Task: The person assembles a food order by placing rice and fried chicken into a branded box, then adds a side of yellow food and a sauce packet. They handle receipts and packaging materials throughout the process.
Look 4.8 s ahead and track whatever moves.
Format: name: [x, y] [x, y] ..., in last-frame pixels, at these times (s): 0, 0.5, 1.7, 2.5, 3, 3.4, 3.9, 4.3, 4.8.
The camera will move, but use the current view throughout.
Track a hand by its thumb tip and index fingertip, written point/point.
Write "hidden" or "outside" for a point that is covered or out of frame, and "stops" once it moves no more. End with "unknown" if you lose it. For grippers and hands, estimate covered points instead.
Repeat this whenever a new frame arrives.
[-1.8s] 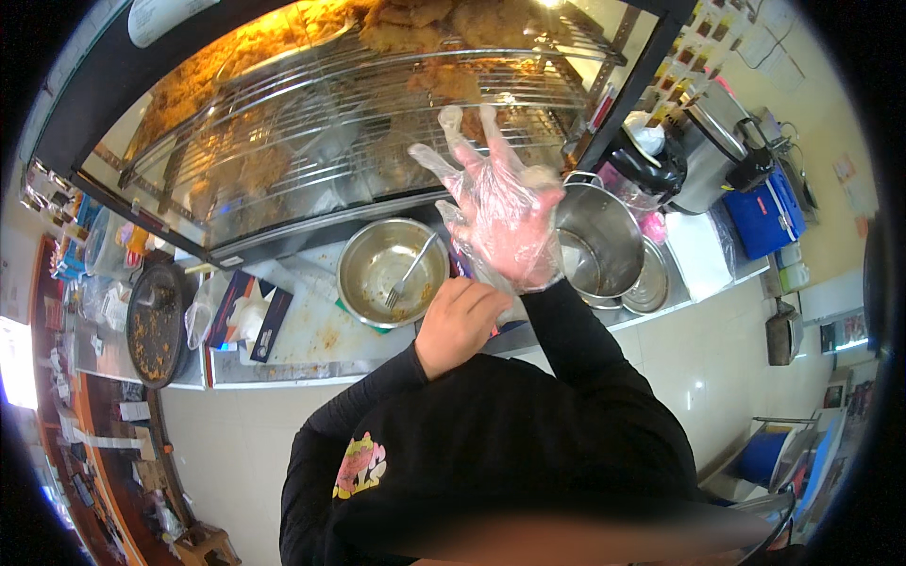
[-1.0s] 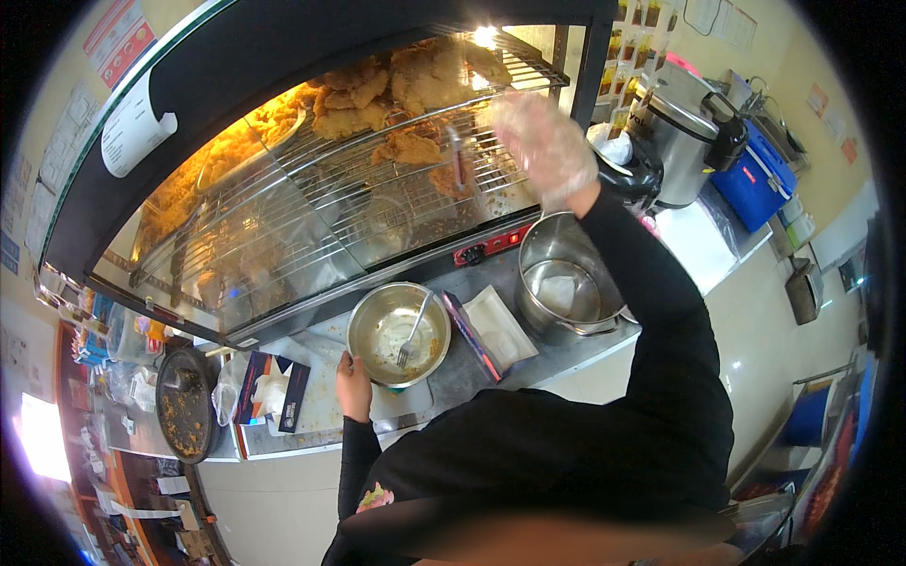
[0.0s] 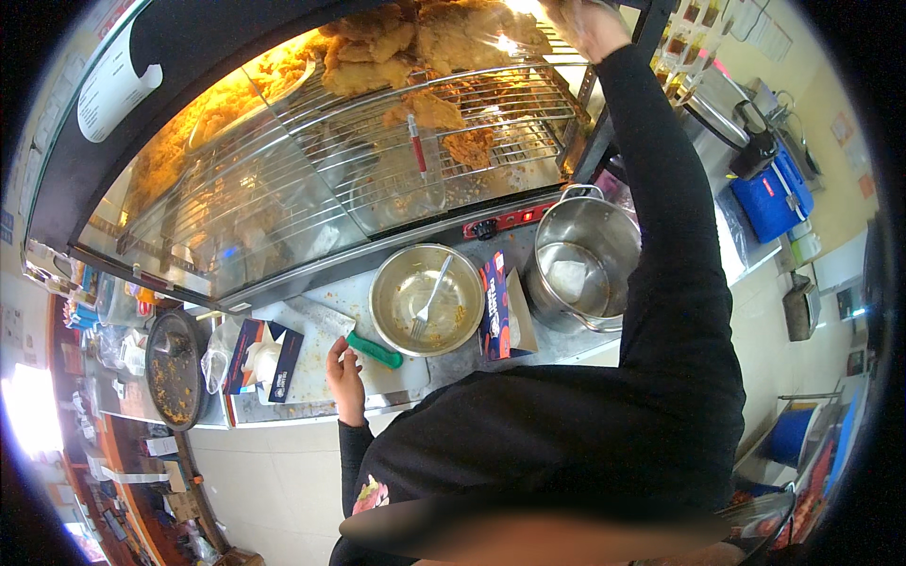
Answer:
green-handled knife: [344, 331] [344, 331] [344, 331] [344, 331] [344, 331] [386, 356] [358, 363] [353, 352] [345, 351]
round fried chicken cutlet: [527, 17] [507, 98] [325, 327] [325, 327] [338, 323] [353, 337] [353, 341] [343, 346] [343, 346]
long fried chicken cutlet: hidden hidden [548, 18] [332, 365] [342, 370] [342, 370] [376, 369] [384, 369] [384, 369]
left hand: [348, 351]/[343, 338] [330, 367]/[324, 355] [287, 388]/[281, 377] [300, 367]/[294, 351] [323, 327]/[338, 305] [342, 371]/[354, 323] [358, 347]/[341, 327] [367, 286]/[370, 279] [348, 280]/[353, 273]
right hand: [551, 18]/[553, 7] [542, 94]/[529, 83] [566, 31]/[561, 15] [355, 380]/[340, 363] [408, 352]/[408, 341] [452, 405]/[465, 398] [427, 405]/[447, 401] [426, 386]/[448, 382] [420, 383]/[441, 381]

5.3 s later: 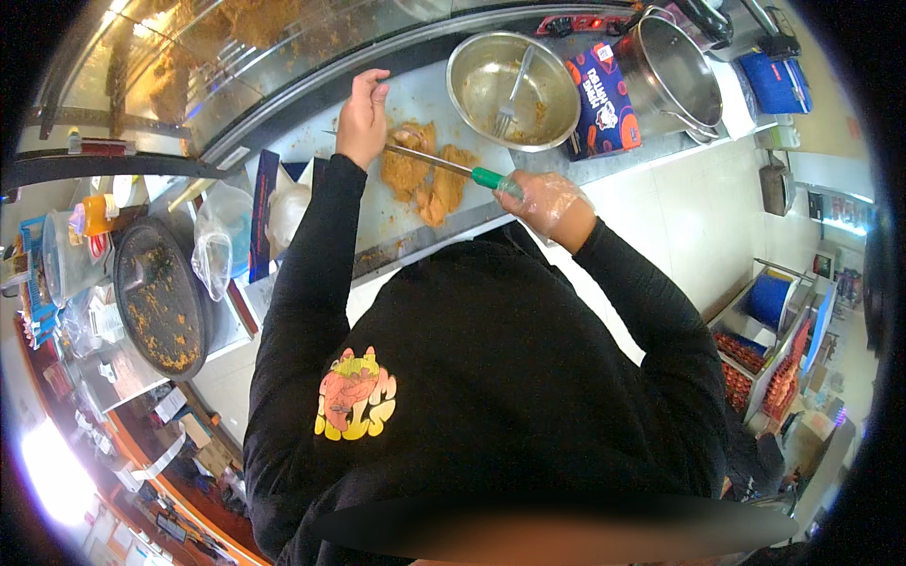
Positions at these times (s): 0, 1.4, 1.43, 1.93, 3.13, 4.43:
navy and orange takeaway box: [282, 212] [282, 212] [282, 212] [282, 212] [280, 212] [278, 231]
green-handled knife: [442, 163] [416, 183] [416, 180] [362, 119] stops
round fried chicken cutlet: [408, 160] [408, 160] [408, 160] [408, 160] [387, 164] [303, 212]
long fried chicken cutlet: [444, 185] [444, 185] [444, 185] [444, 185] [408, 140] [368, 197]
left hand: [383, 90]/[384, 81] [352, 119]/[352, 105] [341, 119]/[341, 103] [342, 247]/[334, 234] [323, 234]/[312, 228] [331, 259]/[328, 259]
right hand: [497, 196]/[512, 189] [474, 209]/[493, 203] [476, 204]/[497, 199] [398, 159]/[399, 123] [413, 179]/[409, 155] [347, 182]/[333, 131]

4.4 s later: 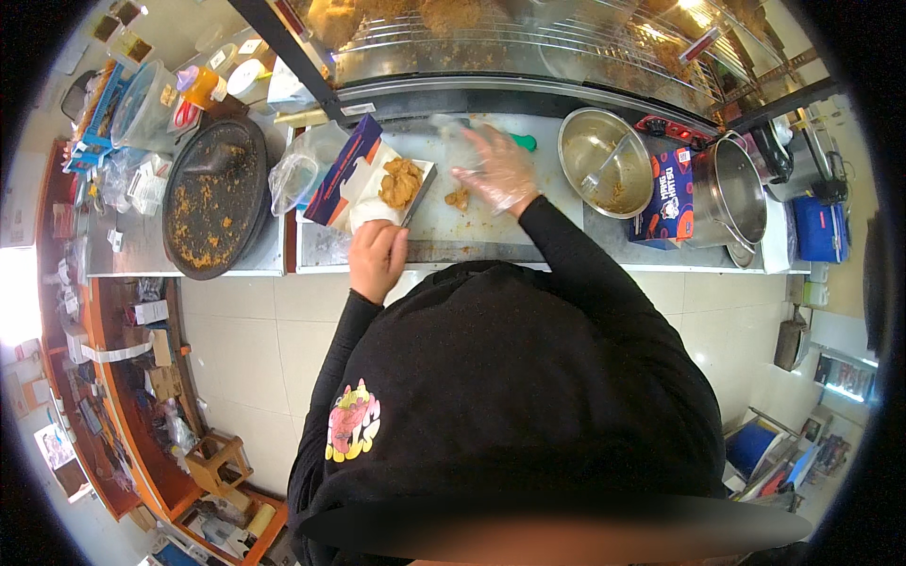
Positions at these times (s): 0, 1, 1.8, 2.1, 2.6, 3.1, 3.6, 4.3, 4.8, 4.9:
navy and orange takeaway box: [374, 184] [372, 190] [372, 190] [372, 190] [372, 190] [372, 190] [372, 190] [372, 190] [392, 172] [402, 166]
navy and orange takeaway box: [667, 198] [667, 198] [636, 203] [635, 216] [623, 225] [604, 235] [590, 239] [524, 304] [349, 410] [327, 418]
round fried chicken cutlet: [401, 183] [401, 183] [401, 183] [401, 183] [401, 183] [401, 183] [401, 183] [401, 183] [413, 160] [424, 150]
long fried chicken cutlet: [459, 198] [466, 187] [682, 184] [638, 203] [638, 213] [624, 229] [609, 234] [549, 291] [364, 395] [338, 400]
sliding glass door with red handle: hidden hidden hidden hidden hidden [574, 2] outside [626, 4] stops
left hand: [405, 232]/[401, 231] [478, 266]/[480, 267] [621, 229]/[608, 218] [607, 242]/[596, 229] [612, 253]/[591, 279] [580, 270]/[566, 277] [561, 269]/[544, 262] [466, 335]/[475, 326] [331, 445]/[326, 425] [317, 453]/[311, 433]
right hand: [448, 176]/[454, 130] [454, 194]/[452, 180] [657, 193]/[668, 172] [624, 206]/[621, 192] [685, 172]/[669, 152] [682, 126]/[657, 114] [692, 73]/[681, 58] [633, 106]/[639, 105] [401, 138]/[418, 133] [415, 125]/[429, 126]

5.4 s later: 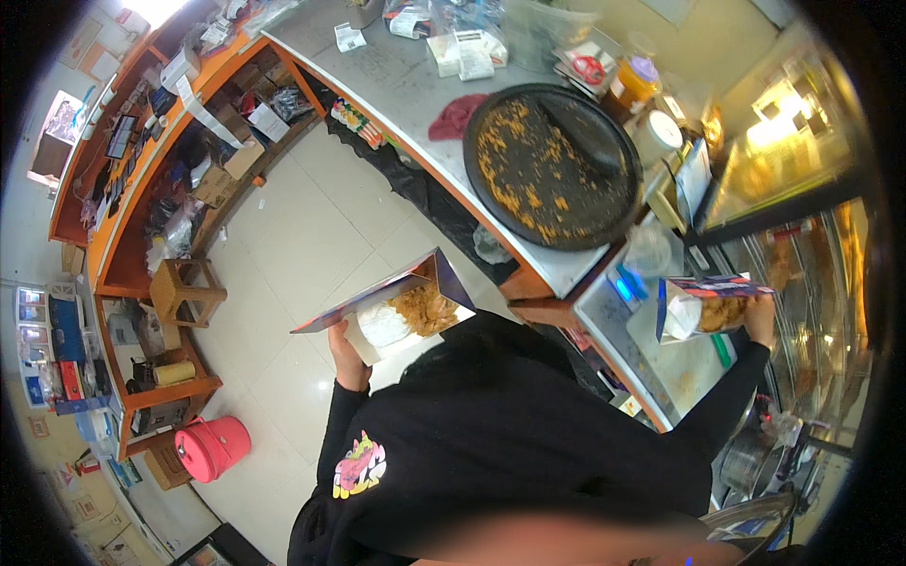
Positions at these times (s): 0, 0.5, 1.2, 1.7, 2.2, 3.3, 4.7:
navy and orange takeaway box: [708, 307] [524, 89] [324, 46] [320, 45] [335, 20] stops
navy and orange takeaway box: [396, 307] [276, 161] [228, 46] [260, 13] [301, 9] hidden hidden
round fried chicken cutlet: [723, 313] [576, 161] [345, 46] [336, 48] [351, 22] stops
long fried chicken cutlet: [425, 307] [316, 188] [251, 69] [282, 32] [320, 25] hidden hidden
left hand: [344, 320]/[355, 301] [259, 223]/[276, 213] [215, 97]/[226, 91] [249, 46]/[259, 44] [290, 37]/[293, 44] [252, 56]/[251, 57] [287, 31]/[289, 31]
right hand: [751, 294]/[749, 289] [564, 57]/[564, 46] [352, 14]/[355, 14] [338, 23]/[344, 27] outside [632, 53]/[641, 60] [329, 24]/[326, 18]

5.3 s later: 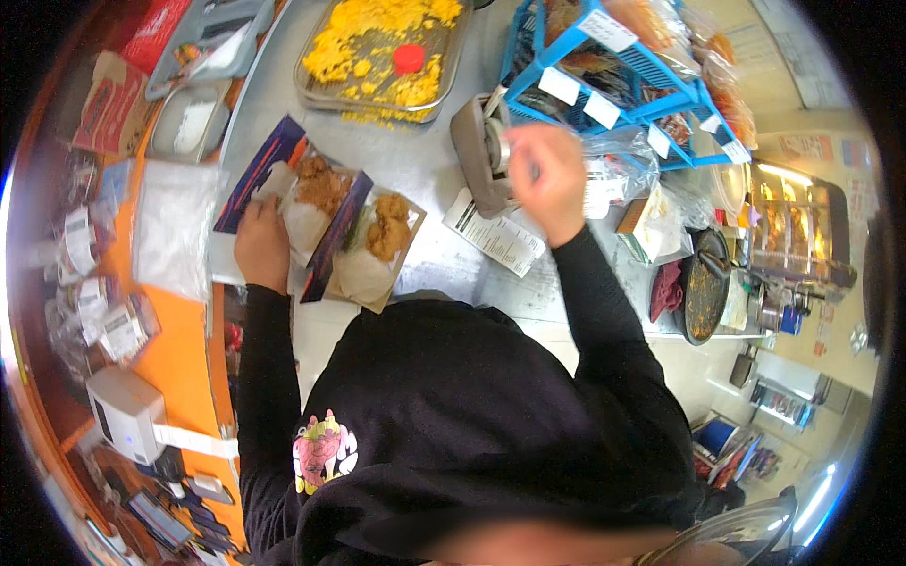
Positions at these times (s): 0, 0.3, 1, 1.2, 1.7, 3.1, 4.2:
orange sauce packet: hidden [582, 68] [578, 67] [588, 68] [537, 136] [462, 228] [473, 249]
dark sauce packet: hidden hidden hidden hidden hidden [603, 72] [655, 119]
left hand: [276, 217]/[273, 199] [294, 221]/[281, 199] [267, 244]/[267, 245] [265, 248]/[266, 247] [418, 229]/[407, 163] [432, 227]/[421, 239] [421, 227]/[422, 235]
right hand: [519, 151]/[511, 145] [604, 77]/[600, 64] [603, 81]/[599, 81] [608, 86]/[604, 83] [584, 116]/[569, 117] [618, 86]/[621, 88] [672, 113]/[681, 118]

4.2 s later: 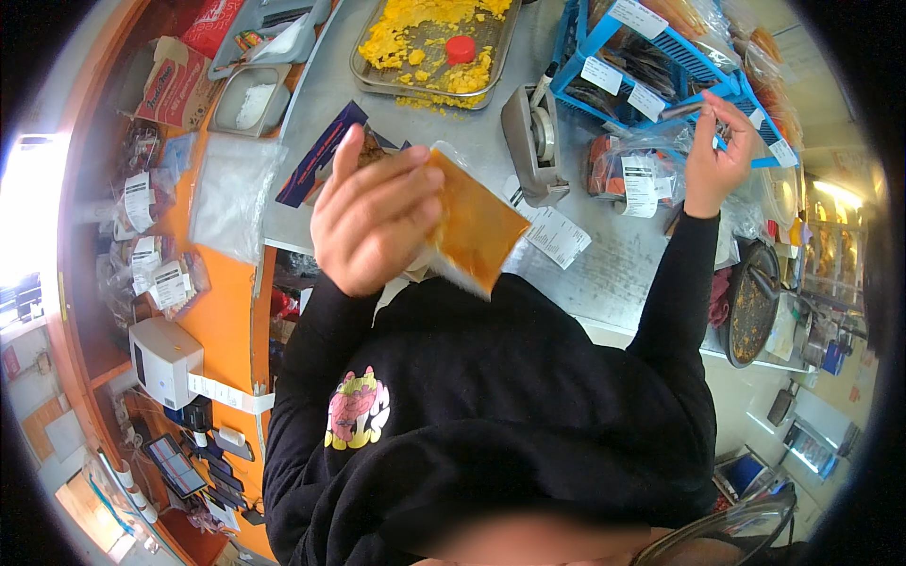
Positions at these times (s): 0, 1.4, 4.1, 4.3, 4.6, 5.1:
orange sauce packet: [467, 222] [346, 171] stops
dark sauce packet: [685, 110] [415, 197] stops
left hand: [423, 200]/[415, 204] [299, 243]/[313, 243] [237, 269]/[253, 262] [253, 281]/[267, 277] [365, 298]/[364, 290] [402, 275]/[400, 254]
right hand: [703, 104]/[712, 110] [443, 64]/[447, 58] unknown

